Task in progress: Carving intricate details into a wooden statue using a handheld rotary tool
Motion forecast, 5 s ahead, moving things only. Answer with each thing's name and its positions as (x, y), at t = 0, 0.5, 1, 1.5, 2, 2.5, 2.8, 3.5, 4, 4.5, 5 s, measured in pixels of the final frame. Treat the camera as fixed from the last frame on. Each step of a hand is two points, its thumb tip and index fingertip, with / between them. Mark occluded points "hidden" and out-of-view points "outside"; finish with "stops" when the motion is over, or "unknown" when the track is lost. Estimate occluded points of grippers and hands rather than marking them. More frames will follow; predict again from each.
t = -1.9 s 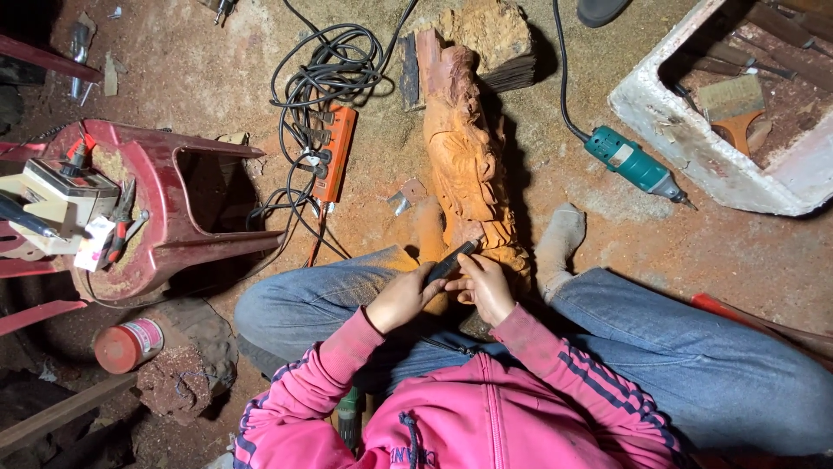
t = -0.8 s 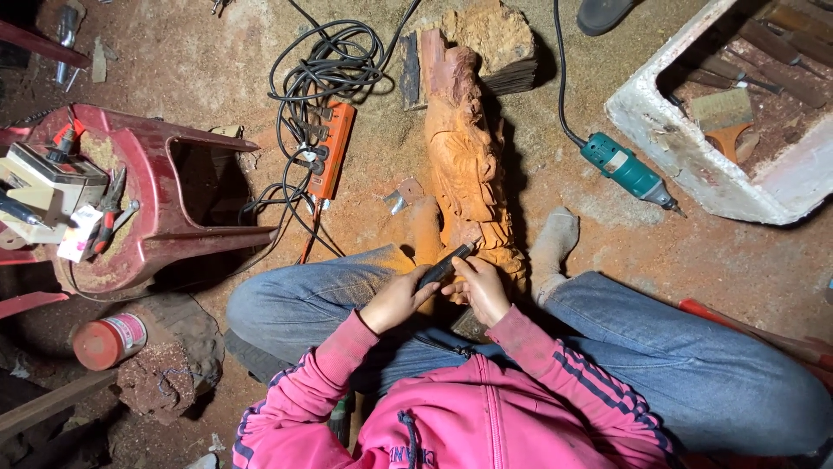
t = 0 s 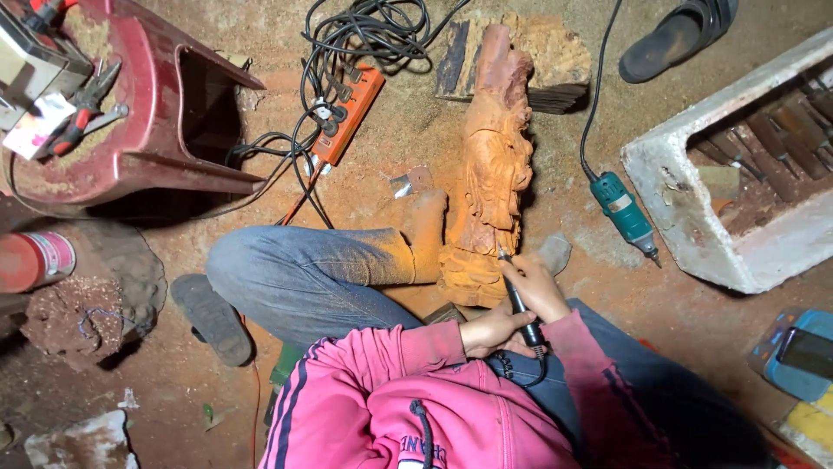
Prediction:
black rotary carving handpiece: (519, 306) (515, 309) (509, 304) (507, 310) (502, 305) (438, 281) (433, 272) (437, 268) (438, 269) (442, 272) (435, 269)
left hand: (538, 315)/(530, 305) (531, 315)/(524, 310) (525, 312)/(518, 308) (525, 319)/(517, 315) (517, 317)/(506, 308) (442, 294)/(450, 269) (431, 285)/(442, 262) (436, 282)/(447, 259) (441, 282)/(450, 260) (444, 283)/(454, 261) (436, 282)/(446, 260)
right hand: (499, 259)/(509, 282) (495, 260)/(506, 280) (493, 258)/(504, 278) (487, 266)/(502, 283) (491, 263)/(499, 277) (461, 262)/(448, 265) (456, 258)/(438, 258) (459, 254)/(444, 260) (461, 256)/(446, 261) (466, 258)/(450, 260) (457, 255)/(440, 258)

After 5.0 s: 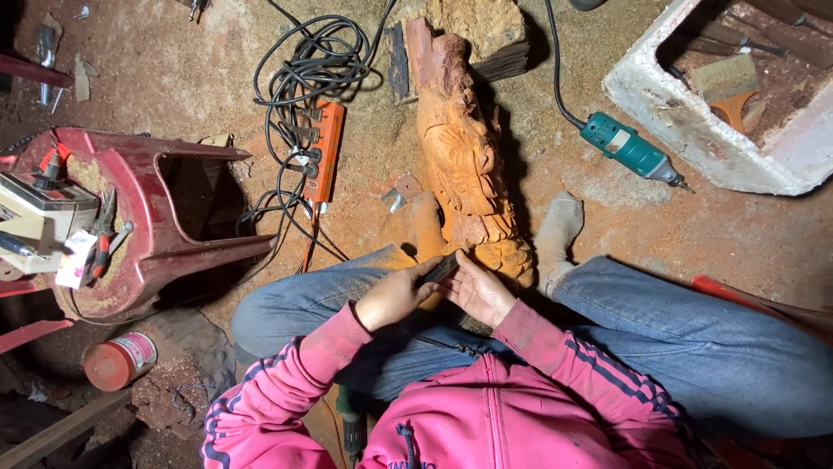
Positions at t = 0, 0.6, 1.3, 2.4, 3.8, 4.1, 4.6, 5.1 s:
black rotary carving handpiece: (437, 271) (434, 266) (493, 299) (503, 296) (468, 300) (465, 293) (466, 294) (503, 287)
left hand: (436, 286)/(443, 260) (433, 281)/(440, 258) (515, 319)/(487, 281) (520, 305)/(488, 281) (472, 323)/(463, 286) (470, 311)/(464, 280) (473, 306)/(464, 276) (524, 305)/(513, 294)
right hand: (458, 250)/(444, 257) (457, 248)/(443, 256) (489, 264)/(486, 276) (488, 252)/(491, 271) (474, 263)/(474, 279) (473, 261)/(472, 276) (469, 257)/(476, 285) (484, 250)/(505, 276)

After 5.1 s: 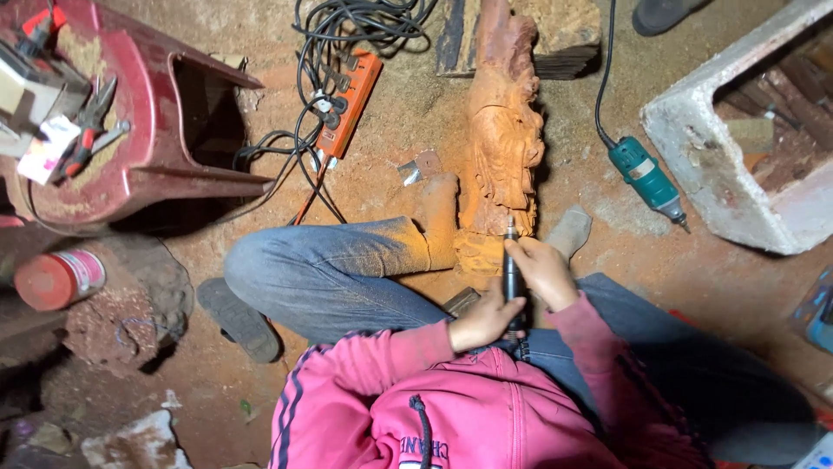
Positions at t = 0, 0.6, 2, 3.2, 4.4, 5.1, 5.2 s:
black rotary carving handpiece: (513, 284) (529, 296) (526, 285) (518, 284) stops
left hand: (535, 305)/(520, 292) (549, 298)/(542, 266) (545, 296)/(532, 296) (536, 293)/(522, 295) stops

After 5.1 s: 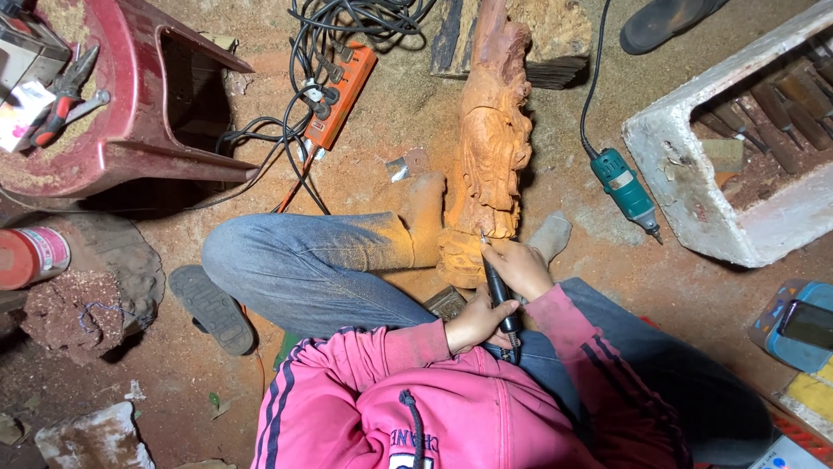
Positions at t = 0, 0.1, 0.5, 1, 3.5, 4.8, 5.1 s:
black rotary carving handpiece: (497, 289) (498, 288) (500, 290) (504, 289) (500, 275) (535, 284) (530, 288)
left hand: (517, 302)/(503, 300) (517, 301)/(502, 300) (519, 304)/(503, 302) (522, 300)/(507, 296) (517, 290)/(501, 291) (555, 292)/(545, 289) (549, 296)/(540, 291)
right hand: (480, 248)/(496, 272) (480, 248)/(495, 272) (483, 249)/(498, 271) (489, 248)/(504, 271) (489, 239)/(513, 255) (509, 239)/(524, 261) (504, 246)/(522, 265)

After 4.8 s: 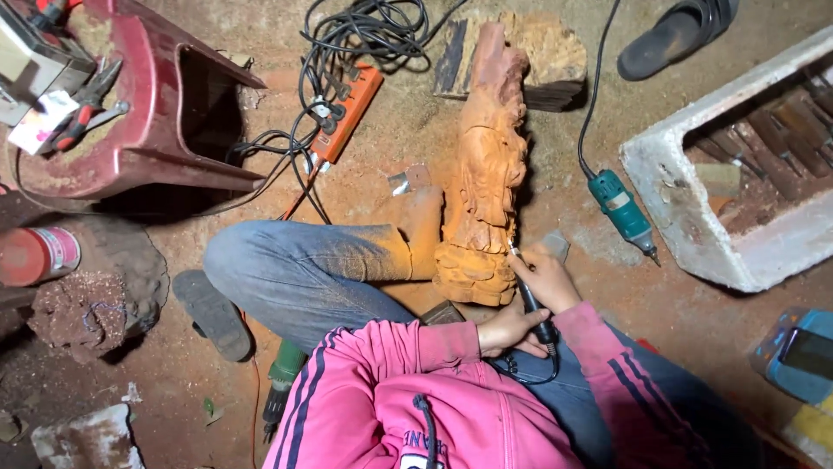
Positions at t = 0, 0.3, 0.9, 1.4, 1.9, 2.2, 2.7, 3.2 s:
black rotary carving handpiece: (531, 301) (526, 305) (522, 305) (512, 298) (511, 303) (508, 304) (507, 306) (497, 306)
left hand: (550, 309)/(541, 306) (544, 313)/(536, 308) (542, 311)/(534, 308) (529, 304)/(520, 301) (529, 311)/(522, 310) (526, 313)/(517, 310) (523, 315)/(514, 312) (513, 314)/(509, 314)
right hand: (506, 255)/(520, 277) (500, 262)/(517, 281) (494, 261)/(508, 280) (488, 255)/(506, 271) (492, 258)/(509, 275) (490, 260)/(507, 277) (491, 262)/(507, 279) (485, 256)/(492, 266)

